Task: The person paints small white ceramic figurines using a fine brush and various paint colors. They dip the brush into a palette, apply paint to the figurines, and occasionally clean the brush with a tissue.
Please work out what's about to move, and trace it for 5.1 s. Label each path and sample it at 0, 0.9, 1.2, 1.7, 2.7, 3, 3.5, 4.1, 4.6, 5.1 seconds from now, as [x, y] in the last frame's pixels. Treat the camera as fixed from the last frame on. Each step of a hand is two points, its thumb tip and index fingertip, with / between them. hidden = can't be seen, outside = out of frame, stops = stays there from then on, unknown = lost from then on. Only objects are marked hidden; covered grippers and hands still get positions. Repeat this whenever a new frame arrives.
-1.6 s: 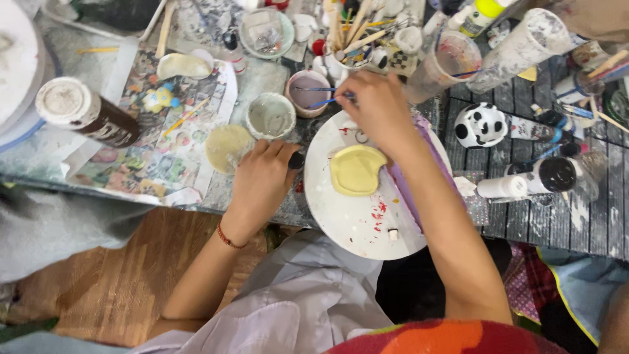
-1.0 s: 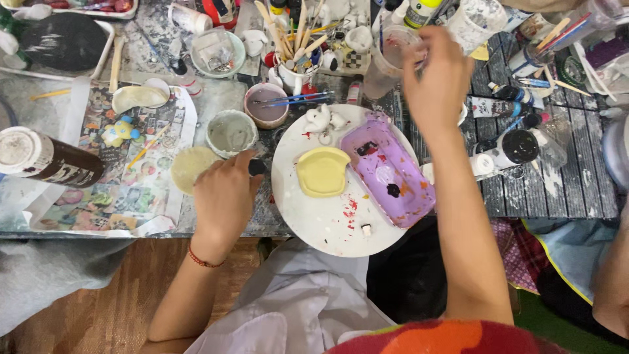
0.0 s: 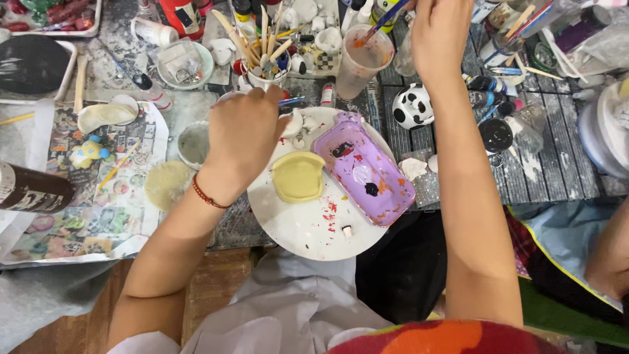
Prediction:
fine blue paintbrush: [291, 99] [291, 99] [291, 99] [291, 99] [269, 106] [276, 109] [282, 102] [282, 108] [282, 106] [281, 118]
dark blue thick paintbrush: [383, 22] [362, 52] hidden hidden hidden hidden hidden hidden hidden hidden
left hand: [287, 122]/[272, 104] [196, 65]/[204, 42] [228, 73]/[228, 60] [244, 168]/[248, 155] [233, 175]/[234, 163] [224, 173]/[224, 161] [213, 171]/[211, 160] [245, 182]/[248, 172] stops
right hand: outside/[418, 2] [365, 47]/[375, 40] [355, 48]/[369, 44] [286, 123]/[287, 105] [295, 110]/[293, 100] [297, 109]/[297, 103] [298, 104]/[294, 98] [292, 119]/[290, 99] [297, 112]/[299, 98] [292, 126]/[289, 120]

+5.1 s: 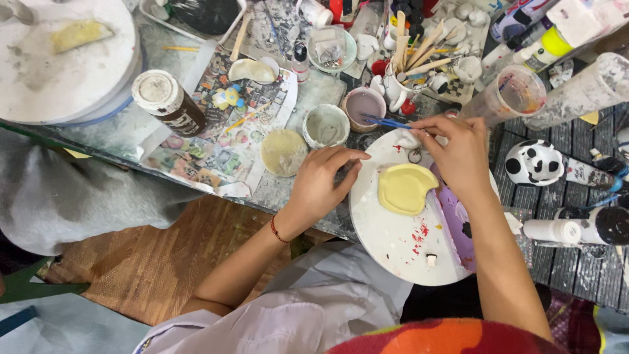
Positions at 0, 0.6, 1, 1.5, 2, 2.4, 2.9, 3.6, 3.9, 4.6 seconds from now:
fine blue paintbrush: [395, 123] [383, 109] [393, 114] [420, 125] [443, 113] [500, 171] [515, 248] [522, 278] [545, 301] outside
yellow ceramic dish: [406, 189] [406, 189] [406, 189] [406, 189] [406, 189] [406, 189] [407, 185] [413, 188] [448, 255] [506, 350]
left hand: [357, 168]/[364, 157] [358, 167]/[364, 158] [353, 166]/[358, 156] [348, 160]/[352, 152] [348, 161]/[353, 148] [374, 183]/[381, 170] [407, 187]/[417, 151] [423, 181]/[444, 170] [463, 241]/[488, 232] [516, 336]/[559, 350]
right hand: [417, 133]/[416, 127] [397, 112]/[399, 108] [417, 122]/[420, 112] [456, 134]/[459, 124] [479, 129]/[482, 120] [550, 208]/[552, 191] [568, 281]/[575, 276] [579, 325]/[572, 312] [595, 351]/[596, 337] outside

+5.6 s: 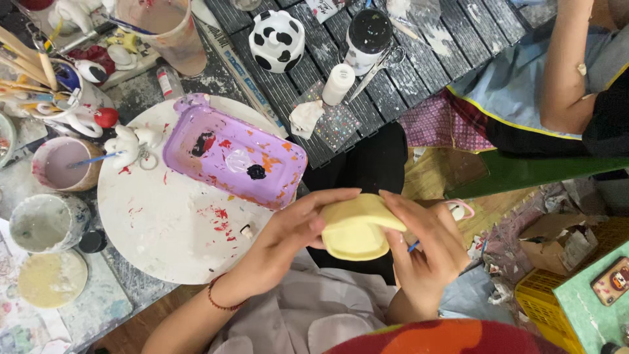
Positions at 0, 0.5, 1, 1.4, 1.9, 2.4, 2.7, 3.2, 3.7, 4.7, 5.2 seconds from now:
fine blue paintbrush: [416, 245] [363, 212] [309, 180] [375, 236] [301, 205] [304, 190] [303, 188] [311, 191] [348, 208] [273, 167] [260, 168]
yellow ceramic dish: [360, 227] [354, 203] [278, 194] [175, 207] [195, 221] [189, 228] [198, 228] [209, 229] [217, 226] [202, 235] [202, 235]
left hand: [322, 221]/[348, 195] [332, 220]/[346, 182] [250, 191]/[265, 154] [185, 204]/[156, 163] [181, 220]/[170, 182] [175, 237]/[161, 191] [178, 240]/[173, 196] [202, 266]/[196, 201] [227, 257]/[202, 196] [175, 247]/[166, 239] [159, 185]/[108, 167]
right hand: [380, 217]/[395, 201] [365, 209]/[377, 172] [299, 177]/[294, 156] [342, 198]/[323, 164] [262, 245]/[252, 210] [261, 240]/[245, 213] [262, 236]/[249, 215] [271, 228]/[260, 199] [377, 245]/[353, 203] [281, 168]/[301, 166] [266, 171]/[286, 168]

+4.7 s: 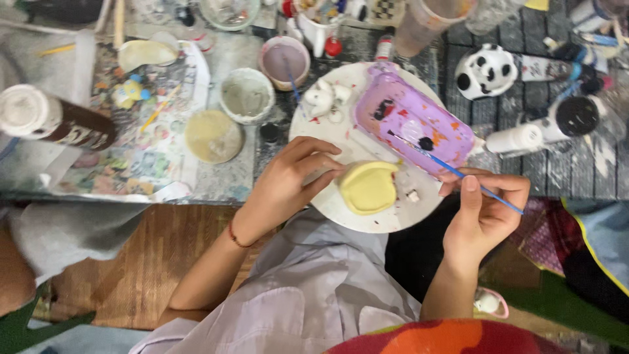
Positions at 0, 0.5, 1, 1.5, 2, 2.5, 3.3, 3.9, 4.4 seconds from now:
fine blue paintbrush: [455, 172] [448, 166] [453, 175] [454, 171] [443, 138] [449, 138] [508, 171] [470, 185] [487, 226]
crumpled white tissue: [477, 146] [477, 146] [477, 146] [477, 146] [477, 146] [477, 146] [477, 146] [477, 156] [492, 192]
left hand: [333, 178]/[338, 167] [354, 124]/[338, 86] [359, 104]/[353, 76] [365, 102]/[357, 82] [347, 134]/[337, 126] [313, 151]/[316, 137] [474, 246]/[490, 226] [449, 194]/[449, 161] [451, 189]/[450, 178]
right hand: [469, 178]/[480, 186] [456, 171]/[471, 180] [463, 179]/[477, 189] [466, 178]/[474, 186] [460, 137]/[471, 149] [465, 134]/[475, 144] [518, 174]/[513, 177] [475, 188]/[471, 189] [504, 240]/[495, 241]

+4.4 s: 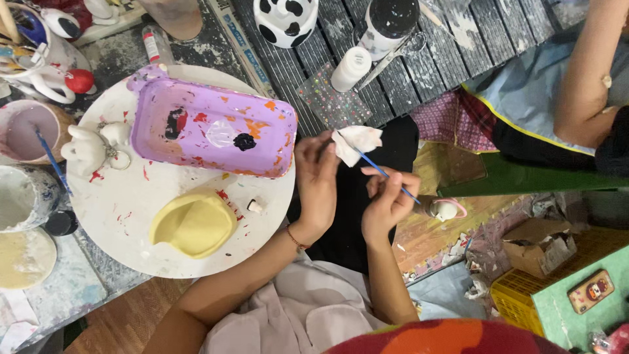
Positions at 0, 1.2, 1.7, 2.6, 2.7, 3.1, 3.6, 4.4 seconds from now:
fine blue paintbrush: [378, 169] [440, 229] [440, 231] [453, 230] [452, 236] [352, 160] [39, 107] [6, 98]
crumpled white tissue: [356, 143] [392, 188] [403, 193] [386, 196] [385, 202] [203, 249] outside outside
left hand: [329, 150]/[326, 137] [362, 181]/[383, 171] [364, 198]/[390, 179] [354, 198]/[373, 181] [352, 200]/[375, 183] [204, 237]/[232, 219] outside outside/[8, 211]
right hand: [397, 175]/[392, 179] [480, 249]/[459, 239] [476, 262]/[460, 242] [500, 246]/[472, 237] [499, 252]/[471, 242] [347, 154]/[370, 150] [35, 118]/[38, 105] outside

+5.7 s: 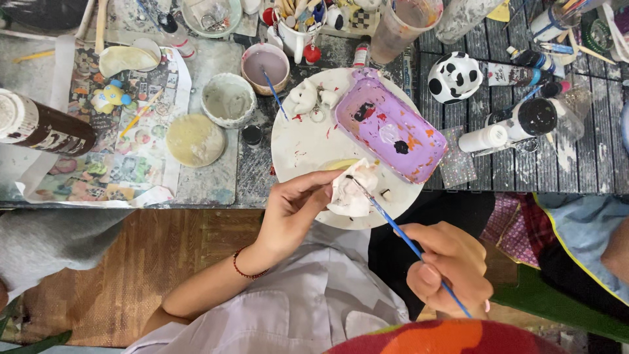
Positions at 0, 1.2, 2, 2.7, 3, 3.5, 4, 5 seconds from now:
fine blue paintbrush: [408, 242] [444, 240] [503, 262] [496, 247] [506, 241] [501, 136] [523, 176] [462, 202]
crumpled white tissue: [354, 189] [373, 208] [421, 186] [464, 134] stops
small white paint bottle: [483, 139] [483, 139] [483, 139] [483, 139] [483, 139] [482, 140] [495, 138] [426, 178]
left hand: [330, 192]/[344, 173] [362, 202]/[366, 196] [408, 185]/[416, 165] [463, 143]/[474, 125] [437, 165]/[441, 145] [392, 113]/[395, 107] [447, 159]/[481, 111] [396, 198]/[447, 178]
right hand: [421, 257]/[433, 258] [492, 252]/[469, 253] [551, 286]/[508, 285] [532, 276]/[509, 259] [538, 261]/[519, 256] [476, 139]/[508, 135] [485, 148]/[520, 135] [419, 178]/[457, 153]

